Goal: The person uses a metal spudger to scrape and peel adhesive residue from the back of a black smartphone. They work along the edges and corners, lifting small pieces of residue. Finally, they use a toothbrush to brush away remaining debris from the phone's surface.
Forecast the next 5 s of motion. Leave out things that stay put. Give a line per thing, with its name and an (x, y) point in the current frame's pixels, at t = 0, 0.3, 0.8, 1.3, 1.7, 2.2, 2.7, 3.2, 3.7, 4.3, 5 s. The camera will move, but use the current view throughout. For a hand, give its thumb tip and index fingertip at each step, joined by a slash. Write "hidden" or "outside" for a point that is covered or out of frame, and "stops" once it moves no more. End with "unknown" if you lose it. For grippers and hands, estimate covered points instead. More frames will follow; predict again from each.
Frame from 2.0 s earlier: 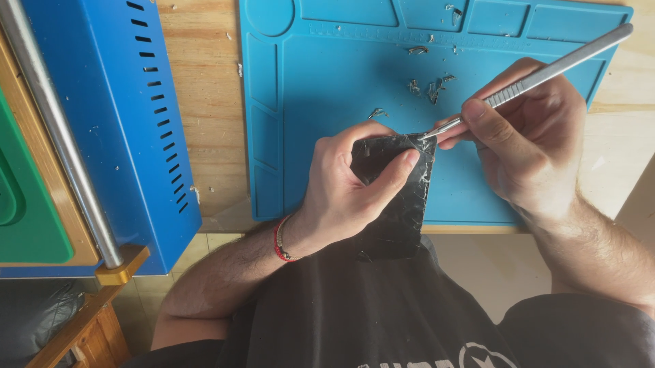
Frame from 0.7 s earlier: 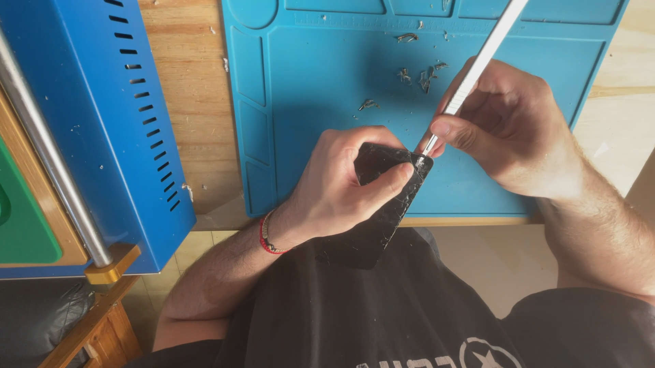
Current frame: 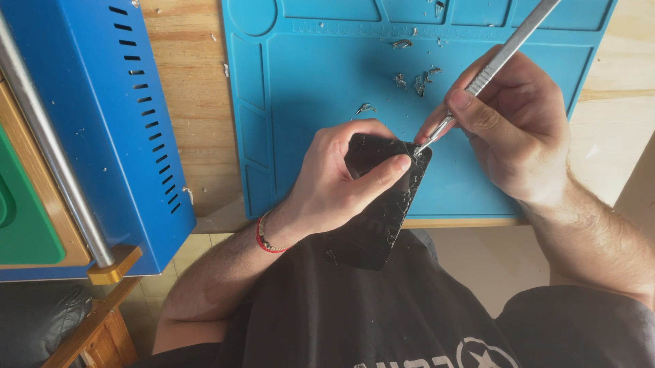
cracked black smartphone: (377, 201) (376, 202) (380, 191) (379, 183) (384, 176) (380, 165) (382, 161) (378, 162) (388, 147) (378, 147) (383, 167)
metal scalpel-like spudger: (491, 70) (558, 40) (444, 109) (454, 101) (452, 102) (440, 78) (435, 70) (437, 71) (477, 57) (529, 79) (495, 102)
left hand: (409, 158)/(397, 158) (402, 151)/(404, 116) (401, 143)/(408, 125) (403, 140)/(407, 118) (410, 122)/(410, 117) (394, 85)/(388, 105) (395, 83)/(393, 100) (396, 86)/(397, 97) (413, 109)/(402, 107) (385, 103)/(377, 89) (412, 127)/(408, 117)
right hand: (454, 99)/(458, 99) (538, 37)/(542, 34) (419, 137)/(420, 142) (422, 128)/(423, 135) (422, 121)/(422, 130) (413, 107)/(414, 114) (410, 100)/(414, 114) (417, 104)/(414, 114) (440, 99)/(437, 99) (486, 84)/(481, 75) (447, 103)/(439, 94)

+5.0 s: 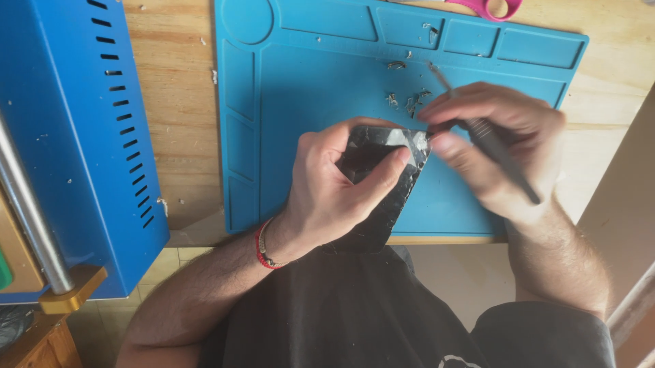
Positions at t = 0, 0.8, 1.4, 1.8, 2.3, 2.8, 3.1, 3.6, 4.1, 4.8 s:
cracked black smartphone: (375, 189) (378, 191) (371, 192) (370, 193) (367, 191) (384, 174) (386, 174) (387, 172) (389, 169) (380, 175)
metal scalpel-like spudger: (484, 134) (481, 142) (472, 149) (473, 149) (476, 149) (461, 151) (455, 152) (454, 146) (454, 144) (571, 123)
left hand: (406, 152)/(401, 142) (413, 153)/(408, 144) (407, 153)/(399, 152) (406, 153)/(403, 153) (403, 148)/(401, 148) (405, 165)/(407, 163) (402, 165)/(387, 179) (401, 164)/(378, 181) (405, 165)/(386, 181) (396, 138)/(388, 121)
right hand: (439, 131)/(431, 121) (437, 124)/(432, 125) (415, 148)/(423, 132) (418, 142)/(422, 135) (426, 132)/(430, 136) (411, 155)/(424, 149) (414, 149)/(424, 154) (415, 146)/(424, 152) (417, 142)/(427, 154) (537, 111)/(513, 90)

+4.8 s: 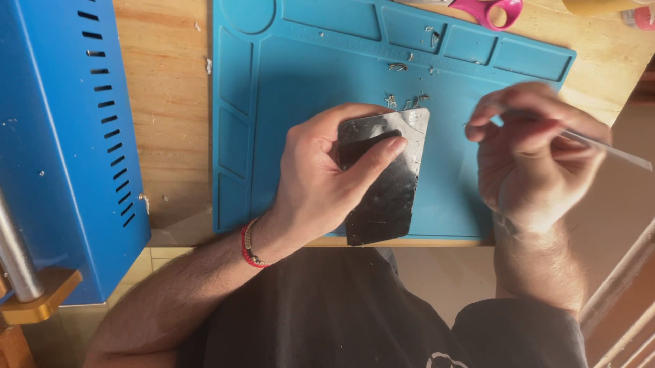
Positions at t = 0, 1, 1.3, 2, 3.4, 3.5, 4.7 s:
cracked black smartphone: (382, 176) (392, 170) (390, 174) (386, 178) (370, 183) (369, 184) (374, 186)
metal scalpel-like spudger: (568, 133) (492, 138) (489, 133) (497, 142) (534, 110) (535, 109) (499, 96)
left hand: (400, 139)/(391, 122) (402, 134)/(388, 126) (402, 133)/(389, 130) (405, 139)/(398, 128) (407, 130)/(390, 128) (409, 131)/(392, 132) (412, 139)/(397, 145)
right hand: (538, 119)/(513, 98) (451, 126)/(462, 127) (452, 123)/(461, 125) (451, 132)/(467, 131) (489, 113)/(497, 111) (488, 115)/(498, 111) (439, 132)/(456, 122)

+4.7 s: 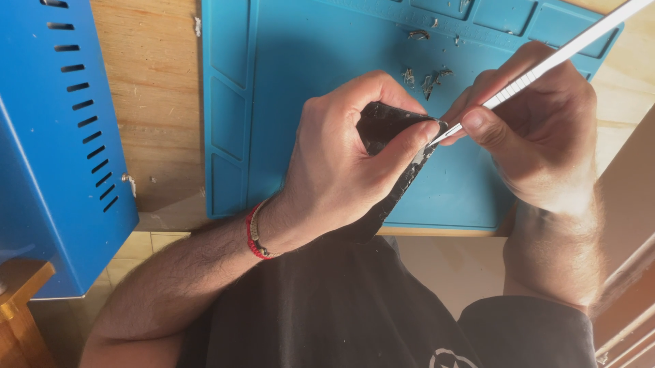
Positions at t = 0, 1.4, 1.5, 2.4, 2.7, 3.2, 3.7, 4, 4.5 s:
cracked black smartphone: (387, 174) (404, 167) (405, 162) (418, 154) (414, 159) (338, 140) (350, 171) (334, 148) (347, 159)
metal scalpel-like spudger: (537, 72) (460, 123) (467, 119) (532, 121) (541, 97) (523, 39) (529, 32) stops
left hand: (435, 120)/(416, 127) (395, 100)/(366, 122) (383, 97)/(356, 117) (411, 146)/(402, 137) (414, 143)/(405, 131) (344, 81)/(317, 22) (392, 120)/(373, 81) (372, 77)/(350, 45) (392, 97)/(381, 111)
right hand: (464, 112)/(483, 101) (418, 155)/(414, 144) (417, 153)/(418, 148) (458, 141)/(449, 128) (473, 113)/(468, 113) (512, 23)/(520, 21) outside (572, 81)/(521, 33) (426, 148)/(437, 113)

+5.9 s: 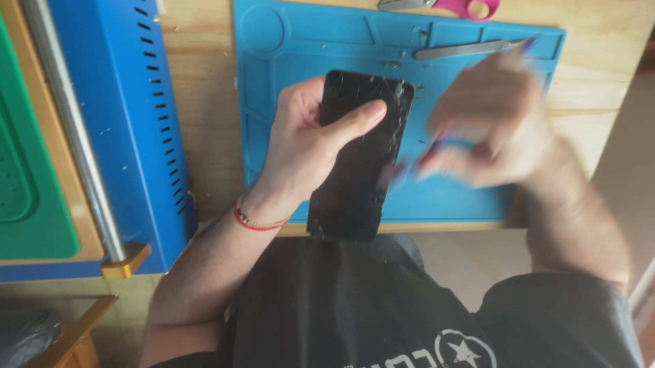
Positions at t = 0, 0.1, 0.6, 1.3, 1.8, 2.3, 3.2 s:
cracked black smartphone: (358, 155) (359, 156) (354, 162) (360, 175) (367, 131) (470, 142) (472, 138)
purple and blue toothbrush: (463, 114) (489, 105) (492, 79) (510, 57) (422, 162) (637, 95) (629, 93)
left hand: (385, 106)/(352, 128) (386, 104)/(328, 125) (384, 111)/(324, 132) (401, 140)/(339, 145) (369, 95)/(347, 97) (406, 159)/(415, 117) (408, 141)/(413, 131)
right hand: (421, 168)/(435, 143) (436, 136)/(464, 105) (462, 85)/(496, 56) (471, 74)/(517, 40) (397, 184)/(406, 166) (495, 109)/(506, 93) (482, 109)/(496, 98)

